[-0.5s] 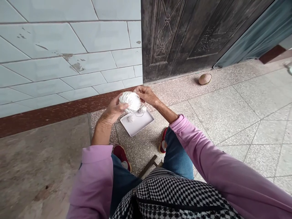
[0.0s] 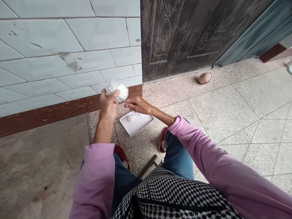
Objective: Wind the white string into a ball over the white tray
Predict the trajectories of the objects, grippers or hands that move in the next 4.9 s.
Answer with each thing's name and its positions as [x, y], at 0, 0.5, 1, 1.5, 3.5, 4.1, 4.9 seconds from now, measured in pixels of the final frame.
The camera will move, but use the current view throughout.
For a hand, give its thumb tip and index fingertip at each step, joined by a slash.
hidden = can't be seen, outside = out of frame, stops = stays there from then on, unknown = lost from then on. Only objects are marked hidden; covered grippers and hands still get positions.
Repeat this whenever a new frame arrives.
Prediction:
large white string ball: [117, 92] [127, 97] [137, 101] [134, 102] [126, 99] [134, 102] [115, 92]
right hand: [123, 105]/[130, 109] [123, 84]/[138, 90] [127, 80]/[142, 87] [125, 84]/[141, 89] [126, 91]/[135, 96] [126, 88]/[138, 92] [126, 99]/[130, 104]

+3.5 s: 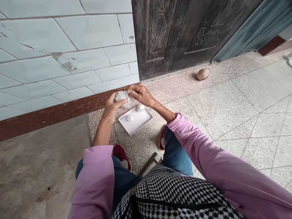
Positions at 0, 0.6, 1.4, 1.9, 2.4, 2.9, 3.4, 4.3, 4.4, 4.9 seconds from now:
large white string ball: [123, 99] [131, 102] [112, 92] [121, 96] [131, 99] [112, 91] [113, 93] [130, 102] stops
left hand: [129, 99]/[123, 93] [131, 105]/[128, 94] [114, 93]/[103, 90] [129, 100]/[115, 92] [128, 102]/[127, 92] [114, 93]/[106, 88] [120, 96]/[103, 90] [134, 108]/[129, 96] [134, 109]/[129, 95] [136, 106]/[129, 95]
right hand: [122, 90]/[131, 96] [123, 87]/[134, 91] [123, 99]/[127, 103] [118, 93]/[130, 96] [123, 86]/[135, 90] [124, 99]/[130, 103] [118, 100]/[124, 103] [122, 84]/[132, 92] [122, 83]/[133, 92] [124, 85]/[133, 92]

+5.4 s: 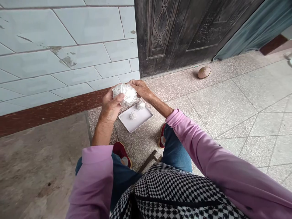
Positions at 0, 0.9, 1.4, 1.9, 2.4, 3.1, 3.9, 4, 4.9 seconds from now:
large white string ball: [125, 94] [117, 93] [133, 101] [121, 92] [110, 90] [133, 99] [115, 93] [114, 93] [120, 91]
left hand: [124, 93]/[121, 88] [125, 91]/[114, 88] [133, 97]/[131, 94] [115, 90]/[119, 86] [109, 88]/[104, 87] [134, 100]/[130, 91] [103, 87]/[119, 87] [103, 87]/[117, 86] [127, 93]/[116, 87]

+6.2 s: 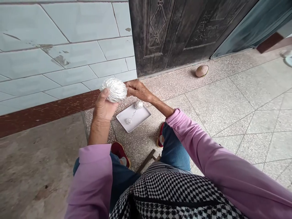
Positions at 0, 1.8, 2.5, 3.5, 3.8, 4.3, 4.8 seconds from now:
large white string ball: [114, 90] [125, 98] [127, 99] [105, 90] [101, 90] [114, 95] [128, 102]
left hand: [108, 87]/[112, 85] [127, 92]/[123, 91] [123, 98]/[127, 89] [90, 80]/[101, 83] [86, 80]/[97, 83] [119, 90]/[109, 88] [128, 102]/[127, 91]
right hand: [118, 89]/[128, 92] [120, 86]/[131, 93] [119, 85]/[130, 87] [119, 99]/[122, 104] [127, 102]/[130, 106] [115, 96]/[124, 102] [117, 83]/[132, 89]

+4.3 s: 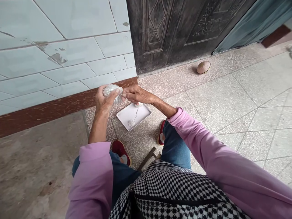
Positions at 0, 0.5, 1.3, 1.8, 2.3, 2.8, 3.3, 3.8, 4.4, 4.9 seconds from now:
large white string ball: [113, 93] [127, 100] [112, 89] [108, 90] [110, 93] [126, 100] [123, 94] [111, 88] [107, 89] [107, 92]
left hand: [118, 88]/[108, 86] [127, 100]/[126, 89] [106, 82]/[109, 82] [106, 86]/[103, 84] [118, 90]/[105, 83] [130, 101]/[127, 92] [123, 98]/[122, 85] [110, 87]/[108, 83] [105, 85]/[104, 83] [116, 90]/[101, 83]
right hand: [114, 94]/[123, 101] [116, 81]/[131, 87] [112, 101]/[115, 92] unknown

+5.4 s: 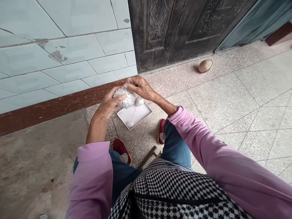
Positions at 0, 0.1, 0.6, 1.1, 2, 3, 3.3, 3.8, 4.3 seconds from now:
large white string ball: [125, 97] [125, 97] [130, 102] [115, 89] hidden [113, 90] [62, 84] [36, 90] [89, 82]
left hand: [127, 95]/[125, 90] [128, 94]/[126, 89] [131, 104]/[131, 92] [107, 87]/[110, 86] unknown
right hand: [114, 85]/[129, 90] [114, 86]/[129, 89] [117, 83]/[131, 85] [117, 82]/[126, 89] [113, 85]/[124, 92] [116, 78]/[126, 87] [123, 80]/[131, 87] [151, 84]/[150, 87] [106, 85]/[109, 82]

